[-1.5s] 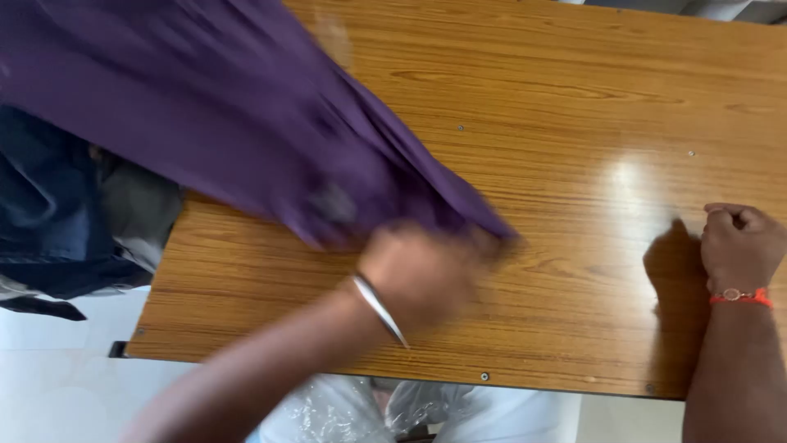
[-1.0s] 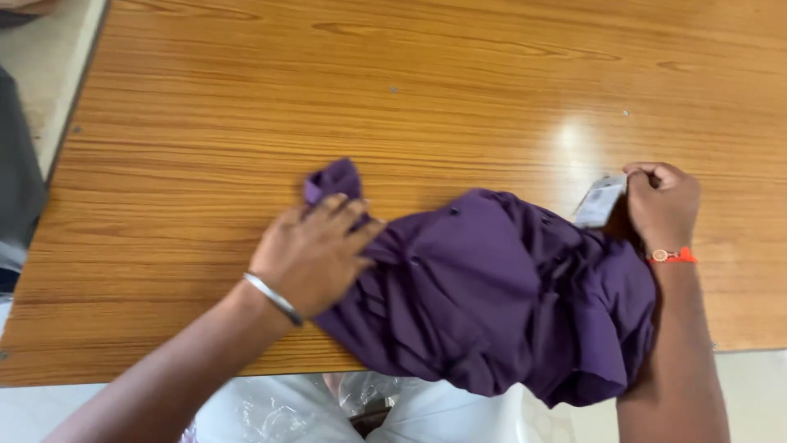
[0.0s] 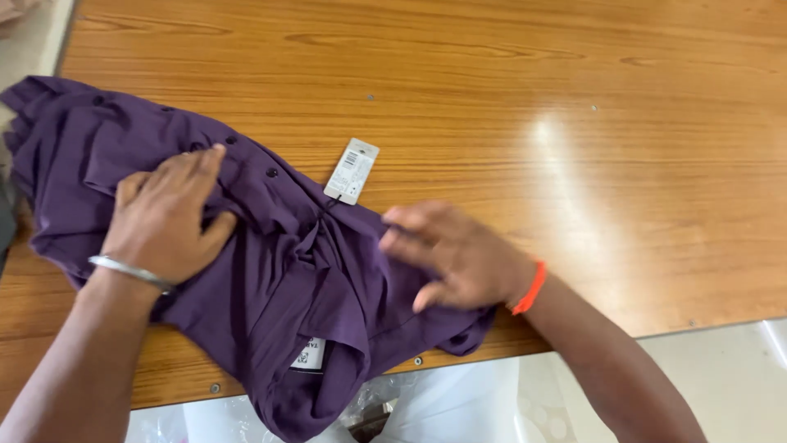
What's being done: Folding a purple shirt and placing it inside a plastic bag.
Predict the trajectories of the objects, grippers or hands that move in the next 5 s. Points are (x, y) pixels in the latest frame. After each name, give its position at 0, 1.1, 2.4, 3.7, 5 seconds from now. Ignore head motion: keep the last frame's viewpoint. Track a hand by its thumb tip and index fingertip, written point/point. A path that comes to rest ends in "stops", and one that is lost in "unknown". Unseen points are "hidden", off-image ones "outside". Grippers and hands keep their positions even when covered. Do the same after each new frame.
purple polo shirt: (252, 252) (331, 237) (380, 199) (369, 217) (348, 197)
left hand: (231, 216)/(215, 145) (210, 231)/(202, 191) (253, 167)/(212, 70) (284, 285)/(255, 218) (199, 76)/(169, 41)
right hand: (412, 304)/(382, 238) (467, 265)/(458, 188) (617, 126)/(663, 76) unknown

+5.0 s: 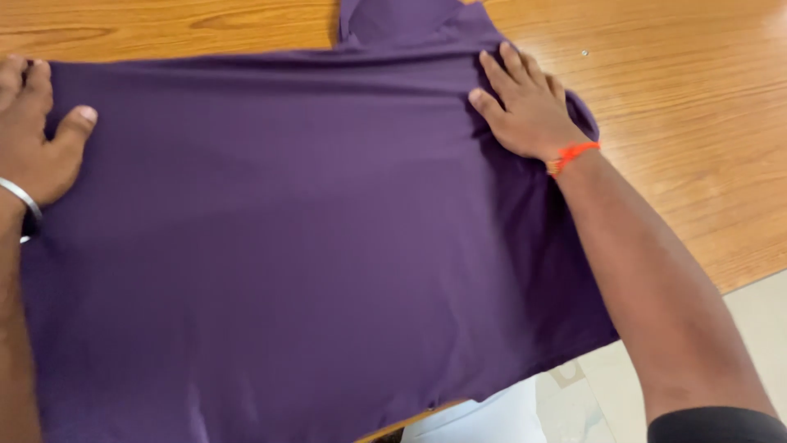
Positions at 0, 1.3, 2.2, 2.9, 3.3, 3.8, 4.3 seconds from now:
purple polo shirt: (314, 228) (330, 239) (325, 216) (328, 217) (333, 227) (343, 242) (347, 245)
left hand: (91, 110)/(39, 67) (138, 163)/(93, 113) (164, 121)/(103, 69) (162, 120)/(103, 70) (139, 133)/(92, 80) (168, 136)/(124, 79) (168, 132)/(129, 76)
right hand: (477, 92)/(485, 56) (486, 157)/(488, 110) (476, 100)/(486, 60) (476, 111)/(485, 69) (484, 127)/(502, 83) (466, 41)/(483, 60) outside

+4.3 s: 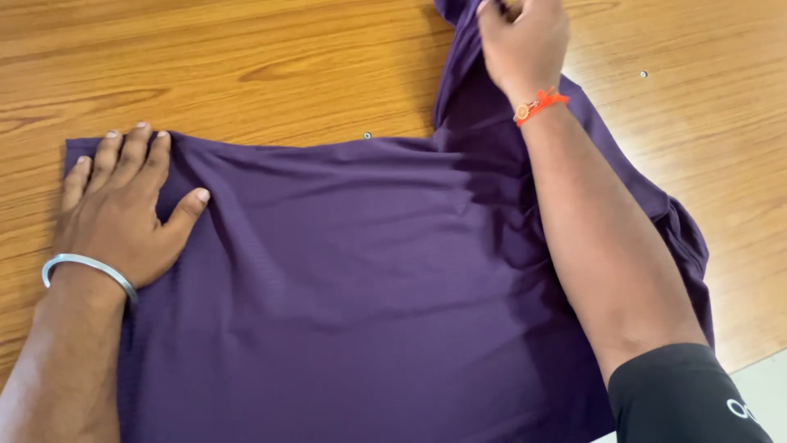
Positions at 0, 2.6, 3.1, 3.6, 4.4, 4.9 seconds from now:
purple polo shirt: (381, 295) hidden hidden (351, 286) (342, 287) (336, 255)

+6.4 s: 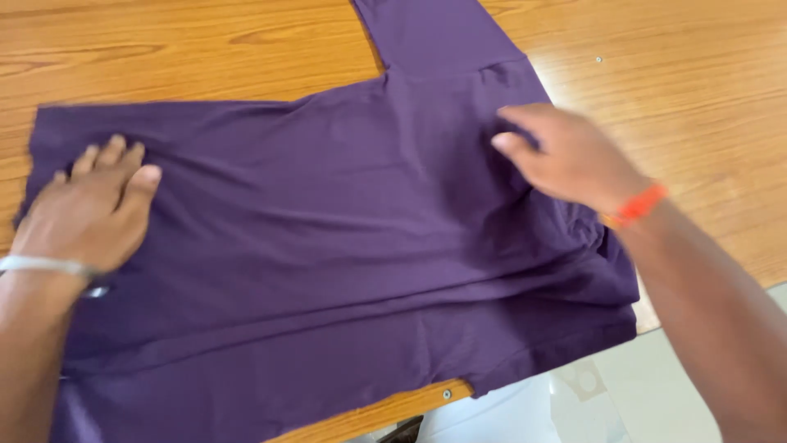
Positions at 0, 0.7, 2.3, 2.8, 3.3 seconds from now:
purple polo shirt: (344, 240) (339, 173) hidden (321, 161) (321, 161)
left hand: (136, 158)/(123, 136) (151, 91)/(89, 31) unknown
right hand: (507, 134)/(514, 105) (471, 35)/(489, 28) unknown

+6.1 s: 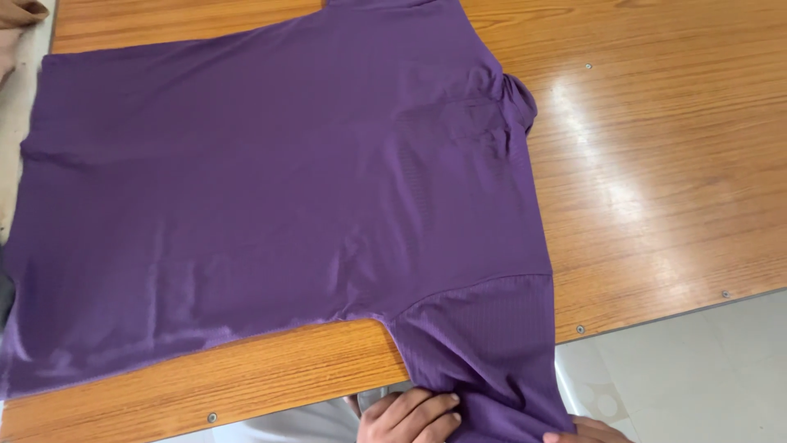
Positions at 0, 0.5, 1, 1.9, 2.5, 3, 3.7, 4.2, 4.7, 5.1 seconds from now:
purple polo shirt: (289, 178) (267, 175) (268, 164) (296, 187) (296, 187) (301, 189) (309, 192) (303, 201) (292, 212) (295, 208)
left hand: (444, 414)/(447, 406) (416, 281)/(428, 253) (378, 212)/(362, 153) (386, 251)/(387, 180) (335, 64)/(322, 45) unknown
right hand: outside/(555, 432) (555, 197)/(547, 200) (399, 160)/(422, 99) (427, 213)/(448, 142) (529, 93)/(545, 57) (536, 82)/(536, 84) (544, 89)/(539, 90) (468, 155)/(452, 109) (444, 205)/(423, 180) (411, 216)/(404, 152)

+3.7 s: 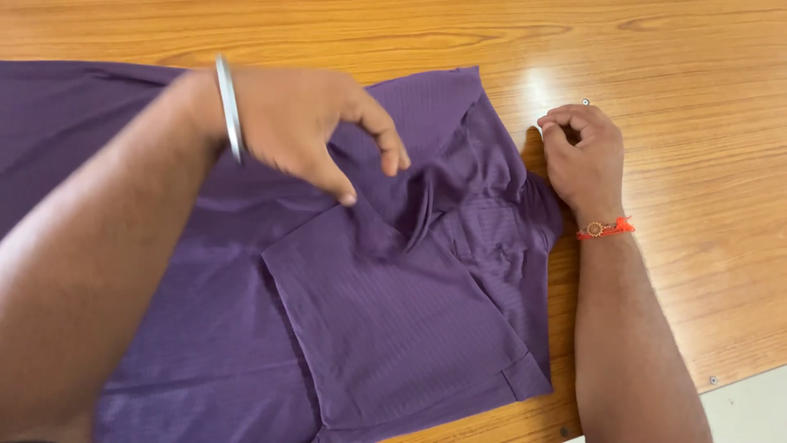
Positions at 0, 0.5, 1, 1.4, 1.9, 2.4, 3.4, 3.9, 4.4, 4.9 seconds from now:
purple polo shirt: (271, 246) (263, 251) (250, 262) (255, 248) (246, 263) (238, 247) (273, 274) (284, 292) (301, 248) (289, 262)
left hand: (352, 197)/(388, 166) (350, 238)/(377, 201) (273, 245)/(295, 206) (330, 268)/(340, 189) outside outside outside unknown
right hand: (551, 125)/(545, 125) (465, 216)/(449, 163) (434, 281)/(410, 249) (393, 282)/(388, 200) (512, 404)/(504, 354) (540, 371)/(537, 354) (586, 410)/(575, 391) (652, 392)/(646, 389) (629, 265)/(623, 255) (516, 317)/(519, 254)

